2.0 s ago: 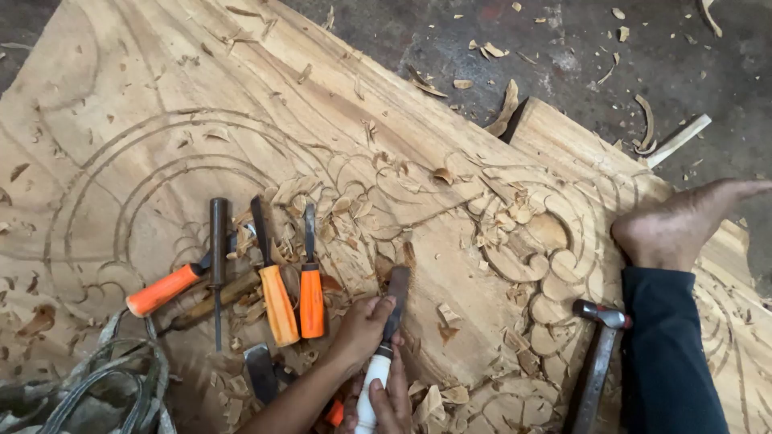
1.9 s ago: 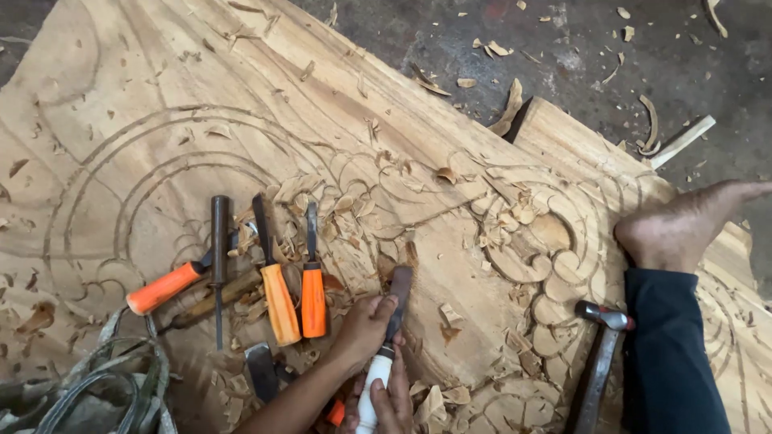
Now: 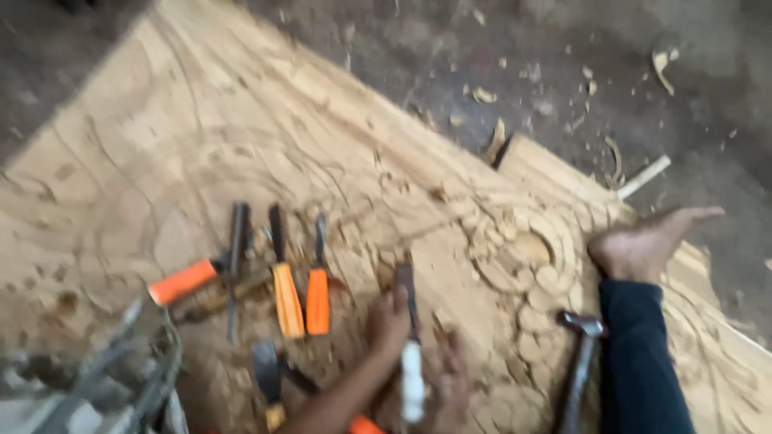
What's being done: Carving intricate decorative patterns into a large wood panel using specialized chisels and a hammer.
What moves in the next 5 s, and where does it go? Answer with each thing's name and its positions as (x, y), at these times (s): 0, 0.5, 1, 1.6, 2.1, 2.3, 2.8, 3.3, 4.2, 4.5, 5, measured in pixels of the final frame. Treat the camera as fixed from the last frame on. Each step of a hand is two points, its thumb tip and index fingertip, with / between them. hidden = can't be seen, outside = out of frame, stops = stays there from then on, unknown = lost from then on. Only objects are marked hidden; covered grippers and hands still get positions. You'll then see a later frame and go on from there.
white-handled wide chisel: (410, 338) (419, 342) (416, 319) (406, 354) (410, 369) (412, 360) (412, 354) (420, 341) (424, 342) (394, 319) (407, 348)
left hand: (401, 276)/(410, 299) (405, 278)/(411, 292) (404, 273)/(415, 294) (392, 302)/(405, 321) (409, 320)/(413, 343) (410, 316)/(415, 339) (410, 304)/(416, 327) (415, 294)/(423, 317) (412, 288)/(423, 307) (382, 282)/(400, 300) (410, 294)/(413, 320)

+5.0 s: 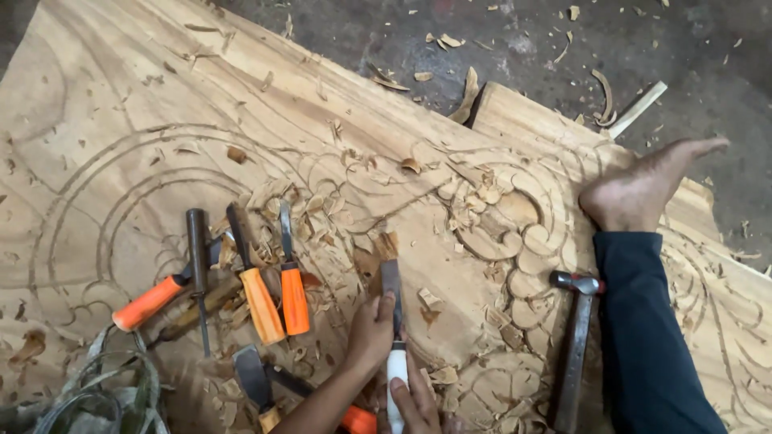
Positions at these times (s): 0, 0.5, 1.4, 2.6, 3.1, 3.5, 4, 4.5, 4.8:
white-handled wide chisel: (397, 344) (401, 331) (404, 332) (403, 318) (400, 341) (375, 352) (371, 352) (381, 343) (386, 345)
left hand: (391, 290)/(399, 314) (389, 285)/(397, 305) (390, 279)/(400, 302) (383, 276)/(400, 295) (385, 308)/(400, 320) (365, 312)/(381, 325) (363, 308)/(376, 322) (370, 299)/(383, 315) (372, 298)/(386, 313)
right hand: (396, 381)/(403, 343) (403, 365)/(405, 336) (406, 367)/(408, 329) (460, 374)/(445, 348) (403, 381)/(409, 336) (373, 386)/(387, 342) (363, 384)/(381, 343) (376, 372)/(386, 329) (382, 375)/(388, 330)

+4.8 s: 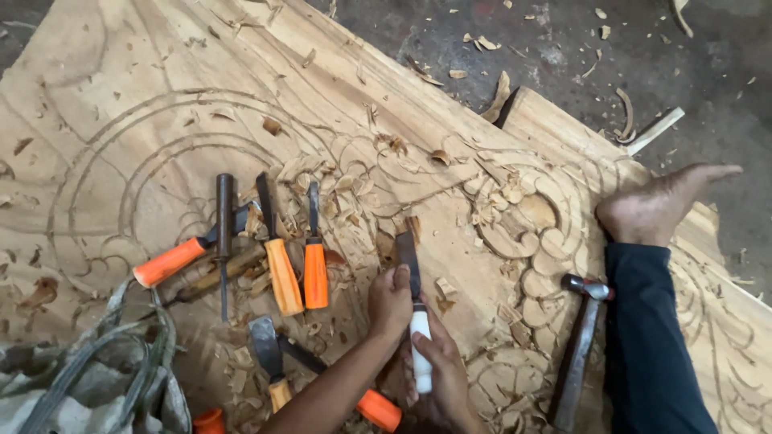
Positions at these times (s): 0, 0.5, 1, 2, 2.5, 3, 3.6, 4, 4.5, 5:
white-handled wide chisel: (417, 310) (430, 299) (431, 301) (421, 292) (409, 307) (427, 299) (433, 289) (424, 297) stops
left hand: (406, 264)/(416, 282) (418, 264)/(426, 279) (418, 263)/(422, 279) (402, 252)/(417, 270) (387, 268)/(403, 277) (414, 263)/(425, 275) (417, 259)/(429, 268) (406, 265)/(415, 268) (430, 274)/(405, 291) (426, 271)/(407, 289)
right hand: (417, 334)/(422, 295) (476, 363)/(463, 327) (477, 343)/(456, 311) (477, 348)/(452, 318) (419, 360)/(425, 314) (439, 335)/(442, 293) (448, 327)/(446, 289) (442, 333)/(439, 294) (423, 351)/(436, 311) (424, 346)/(435, 306)

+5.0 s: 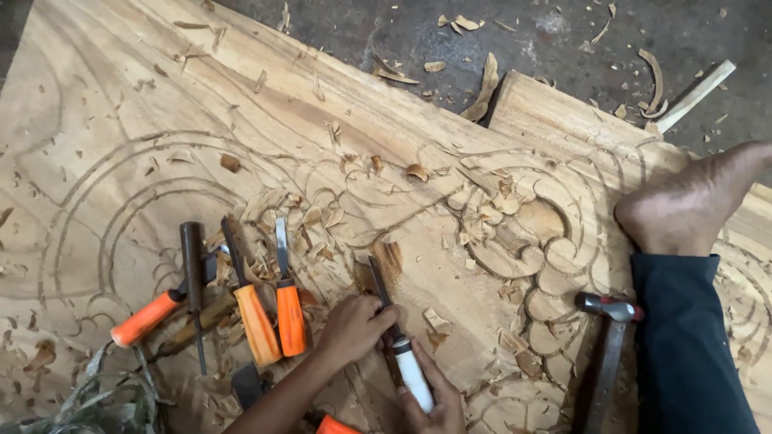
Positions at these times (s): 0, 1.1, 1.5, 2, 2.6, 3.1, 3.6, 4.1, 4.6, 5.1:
white-handled wide chisel: (397, 336) (411, 324) (416, 334) (447, 322) (403, 337) (406, 335) (456, 348) (445, 351) (377, 370) (368, 369)
left hand: (397, 309)/(381, 329) (403, 298)/(389, 314) (404, 296)/(389, 312) (425, 310)/(436, 305) (384, 301)/(399, 305) (384, 301)/(403, 309) (375, 318)/(363, 272) (366, 315)/(357, 279) (371, 324)/(380, 338) (368, 318)/(378, 333)
right hand: (404, 389)/(414, 342) (425, 378)/(428, 328) (469, 389)/(465, 364) (462, 358)/(470, 320) (415, 373)/(411, 333) (427, 365)/(416, 322) (467, 392)/(454, 348) (455, 390)/(448, 350) (375, 403)/(389, 355) (364, 405)/(383, 360)

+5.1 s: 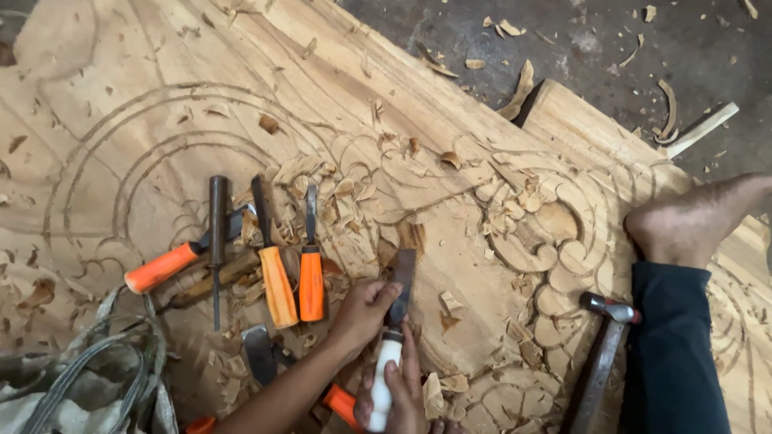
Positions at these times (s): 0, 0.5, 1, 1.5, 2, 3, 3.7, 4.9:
white-handled wide chisel: (392, 335) (389, 336) (398, 332) (405, 335) (407, 339) (423, 327) (424, 331) (423, 300)
left hand: (397, 286)/(404, 302) (395, 286)/(401, 300) (401, 278)/(407, 296) (404, 280)/(411, 298) (400, 280)/(404, 293) (409, 280)/(415, 294) (405, 283)/(414, 288) (409, 264)/(420, 270)
right hand: (388, 368)/(405, 329) (386, 361)/(404, 323) (395, 357)/(410, 319) (404, 359)/(415, 317) (408, 369)/(415, 325) (469, 397)/(438, 363) (423, 384)/(439, 334) (425, 345)/(436, 299)

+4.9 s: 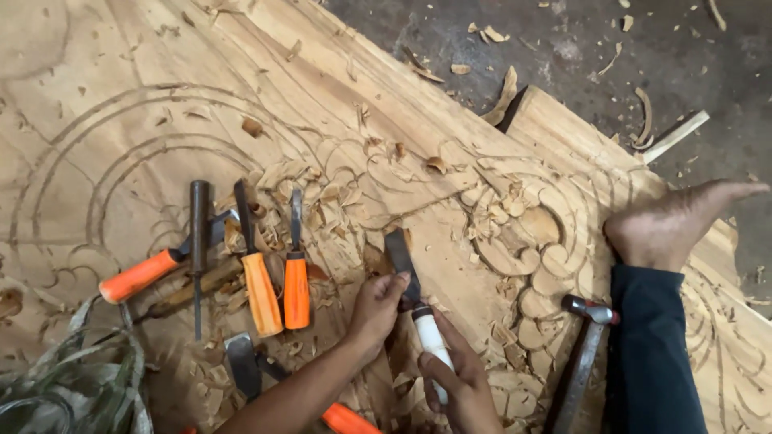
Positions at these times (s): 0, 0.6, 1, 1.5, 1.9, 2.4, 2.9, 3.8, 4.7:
white-handled wide chisel: (420, 312) (427, 348) (426, 356) (426, 347) (430, 342) (433, 337) (536, 370) (511, 362) (480, 361)
left hand: (403, 276)/(414, 282) (420, 316)/(424, 326) (425, 311)/(421, 331) (421, 300)/(415, 320) (426, 295)/(424, 315) (427, 288)/(426, 301) (449, 323)/(440, 286) (427, 353)/(417, 306) (426, 334)/(415, 287)
right hand: (425, 359)/(433, 311) (422, 399)/(436, 341) (422, 404)/(429, 354) (423, 396)/(429, 353) (428, 388)/(440, 343) (443, 385)/(451, 339) (523, 422)/(536, 370) (507, 412)/(506, 373) (483, 409)/(486, 363)

